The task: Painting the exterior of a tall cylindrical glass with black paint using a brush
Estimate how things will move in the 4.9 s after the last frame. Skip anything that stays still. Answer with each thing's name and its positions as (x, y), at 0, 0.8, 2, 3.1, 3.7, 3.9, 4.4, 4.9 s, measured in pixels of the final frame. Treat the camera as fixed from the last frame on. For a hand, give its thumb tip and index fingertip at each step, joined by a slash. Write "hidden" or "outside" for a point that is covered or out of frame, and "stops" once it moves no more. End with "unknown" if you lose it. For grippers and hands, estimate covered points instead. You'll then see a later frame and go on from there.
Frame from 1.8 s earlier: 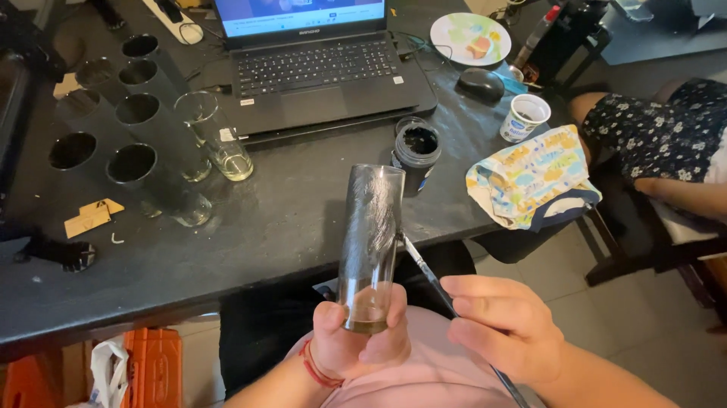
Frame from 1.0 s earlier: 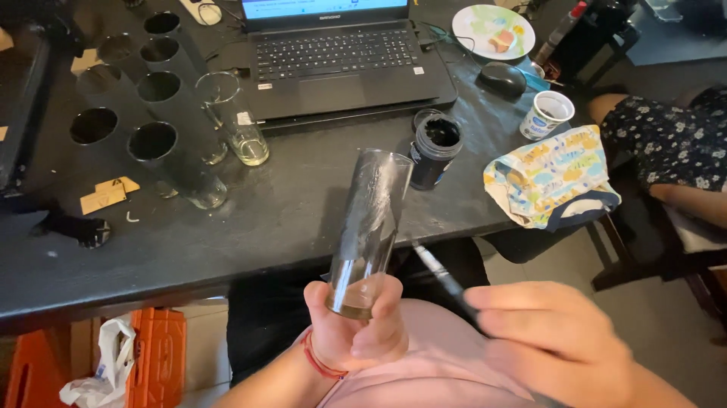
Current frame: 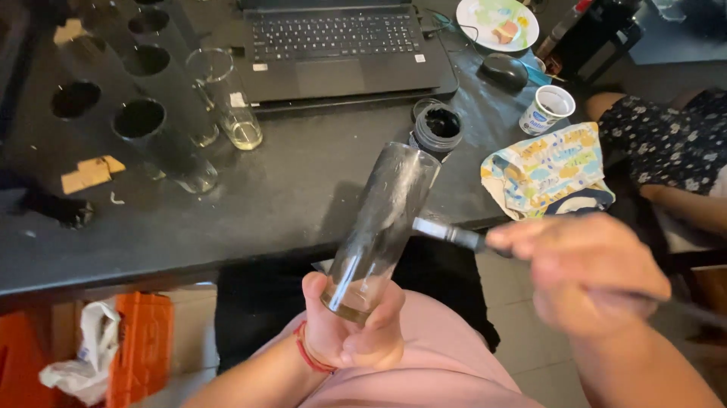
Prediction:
left hand: (318, 278)/(372, 326) (351, 295)/(392, 324) (391, 334)/(389, 330) (419, 333)/(385, 313) (409, 320)/(382, 308) (408, 316)/(384, 302) (401, 299)/(372, 282) (395, 288)/(362, 265)
right hand: (533, 283)/(542, 265) (535, 267)/(531, 254) (563, 300)/(561, 297) (617, 379)/(587, 350) (555, 323)/(545, 297) (581, 377)/(540, 339) (525, 375)/(509, 357) (510, 347)/(489, 328)

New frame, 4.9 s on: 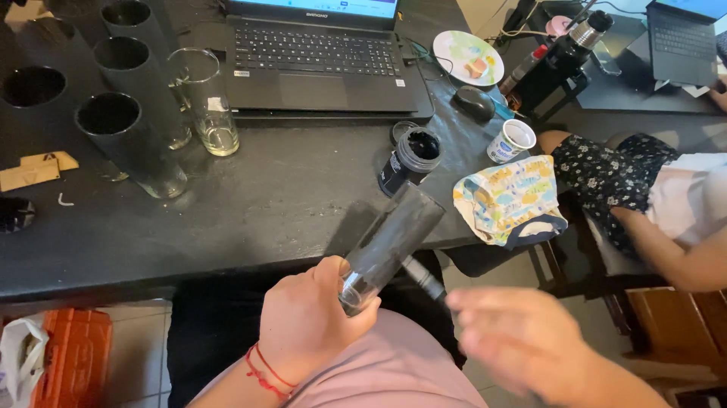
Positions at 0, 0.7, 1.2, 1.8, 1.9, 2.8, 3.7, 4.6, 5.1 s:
left hand: (369, 302)/(337, 279) (371, 320)/(357, 301) (363, 310)/(353, 306) (370, 313)/(346, 302) (371, 313)/(346, 302) (338, 330)/(364, 342) (404, 328)/(412, 301) (427, 356)/(414, 304) (376, 325)/(390, 287)
right hand: (485, 359)/(466, 340) (615, 336)/(632, 329) (458, 364)/(450, 357) (466, 322)/(455, 304) (473, 291)/(469, 274) (547, 320)/(547, 303) (414, 339)/(433, 313) (391, 338)/(416, 338) (544, 385)/(507, 310)

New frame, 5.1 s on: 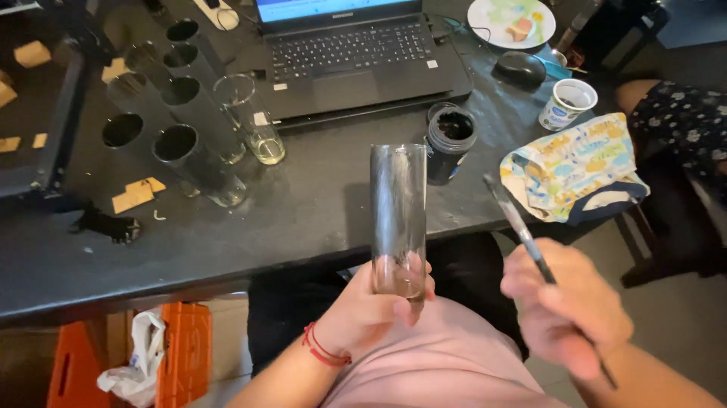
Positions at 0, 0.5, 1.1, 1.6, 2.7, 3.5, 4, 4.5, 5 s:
left hand: (409, 311)/(427, 274) (397, 298)/(431, 276) (402, 313)/(422, 288) (403, 306)/(416, 288) (405, 312)/(424, 294) (391, 322)/(409, 303) (390, 331)/(419, 310) (385, 339)/(406, 322) (392, 340)/(405, 318)
right hand: (589, 372)/(543, 293) (546, 298)/(519, 271) (527, 243)/(515, 240) (522, 243)/(507, 238) (536, 313)/(517, 291) (544, 247)/(534, 234) (525, 299)/(523, 279) (572, 270)/(565, 260) (562, 300)/(530, 270)

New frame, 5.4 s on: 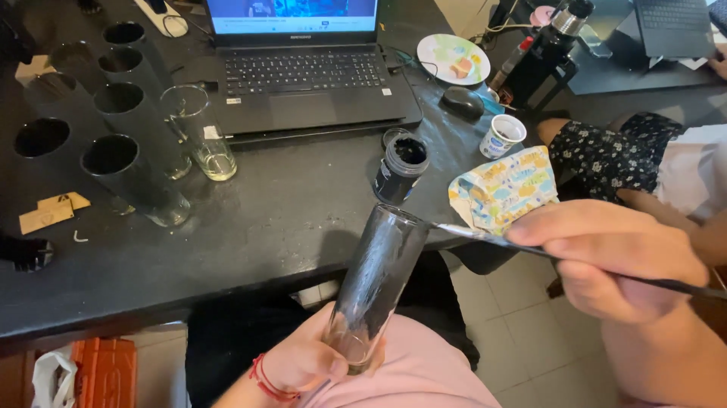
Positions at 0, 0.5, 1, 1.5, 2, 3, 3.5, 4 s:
left hand: (350, 371)/(381, 336) (349, 375)/(379, 342) (345, 362)/(384, 339) (348, 367)/(389, 345) (347, 369)/(387, 340) (367, 371)/(386, 341) (364, 369)/(376, 346) (378, 370)/(365, 354)
right hand: (573, 268)/(550, 244) (587, 292)/(562, 261) (522, 254)/(508, 238) (516, 272)/(502, 256) (556, 265)/(543, 248) (525, 255)/(503, 251) (516, 245)/(503, 257) (597, 302)/(568, 275)

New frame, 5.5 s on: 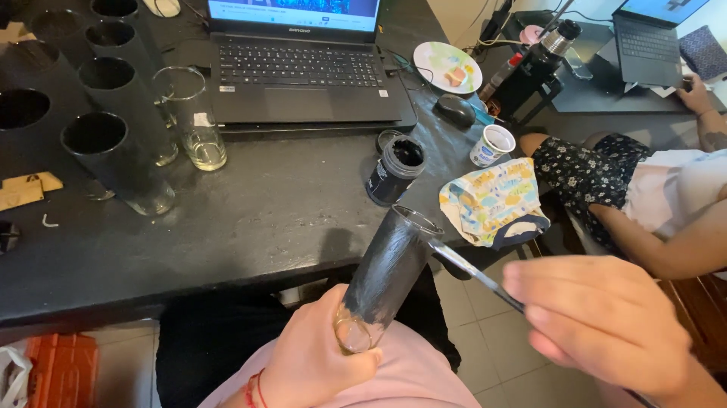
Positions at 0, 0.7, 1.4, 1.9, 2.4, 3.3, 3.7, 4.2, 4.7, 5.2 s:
left hand: (373, 356)/(361, 317) (370, 352)/(359, 319) (372, 340)/(347, 320) (373, 341)/(352, 316) (368, 345)/(343, 327) (365, 364)/(370, 346) (354, 366)/(372, 341) (328, 362)/(383, 352) (325, 348)/(378, 346) (337, 349)/(384, 343)
right hand: (535, 335)/(533, 313) (535, 328)/(532, 318) (478, 354)/(481, 335) (503, 320)/(501, 303) (514, 318)/(527, 336) (537, 340)/(521, 324) (554, 310)/(521, 315) outside/(490, 386) (513, 334)/(507, 319) (496, 358)/(483, 345)

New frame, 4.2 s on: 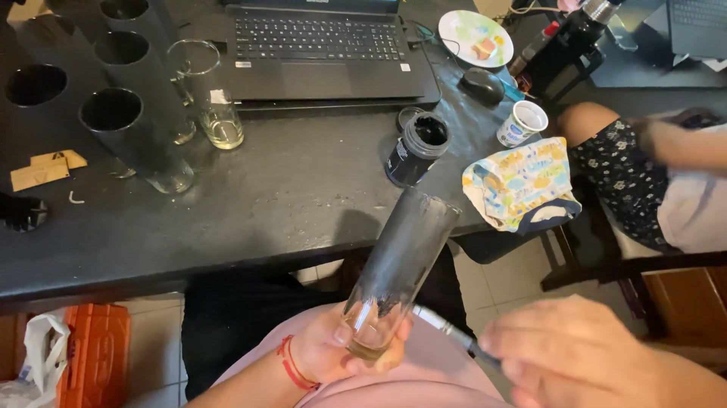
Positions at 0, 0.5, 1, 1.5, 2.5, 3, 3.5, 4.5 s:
left hand: (345, 341)/(400, 333) (342, 328)/(396, 327) (354, 329)/(402, 324) (380, 331)/(390, 314) (393, 312)/(377, 296) (381, 304)/(359, 263) (338, 322)/(356, 276) (368, 329)/(363, 322)
right hand: (505, 399)/(514, 373) (542, 321)/(534, 305) (520, 344)/(506, 331) (516, 328)/(512, 326) (457, 330)/(474, 340) (683, 300)/(624, 304) (541, 308)/(534, 289) (520, 298)/(523, 308)

